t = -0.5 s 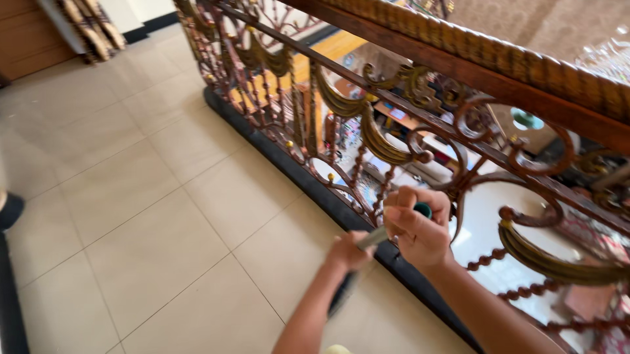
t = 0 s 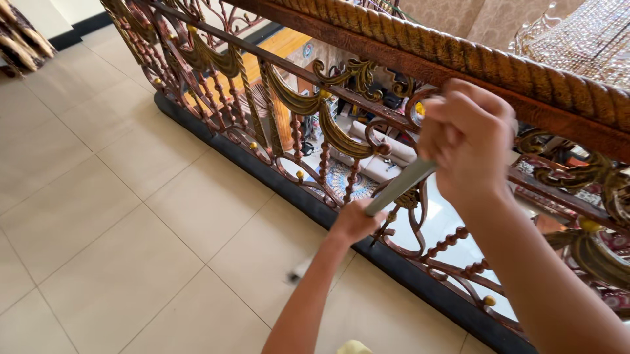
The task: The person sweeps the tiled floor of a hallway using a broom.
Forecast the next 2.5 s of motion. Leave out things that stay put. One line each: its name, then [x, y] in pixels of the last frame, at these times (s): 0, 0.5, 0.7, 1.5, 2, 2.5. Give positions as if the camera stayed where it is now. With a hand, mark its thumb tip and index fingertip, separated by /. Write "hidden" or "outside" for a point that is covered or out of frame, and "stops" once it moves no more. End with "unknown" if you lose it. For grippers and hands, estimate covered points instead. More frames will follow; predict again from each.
broom with gray handle: [366, 210] [344, 227] [324, 226] [223, 304] outside outside
left hand: [382, 214]/[375, 219] [358, 226]/[355, 223] [341, 219]/[330, 221] [252, 280]/[250, 281] [208, 352]/[202, 331] outside
right hand: [434, 114]/[451, 136] [398, 206]/[409, 219] [386, 222]/[400, 233] [170, 316]/[198, 323] outside outside

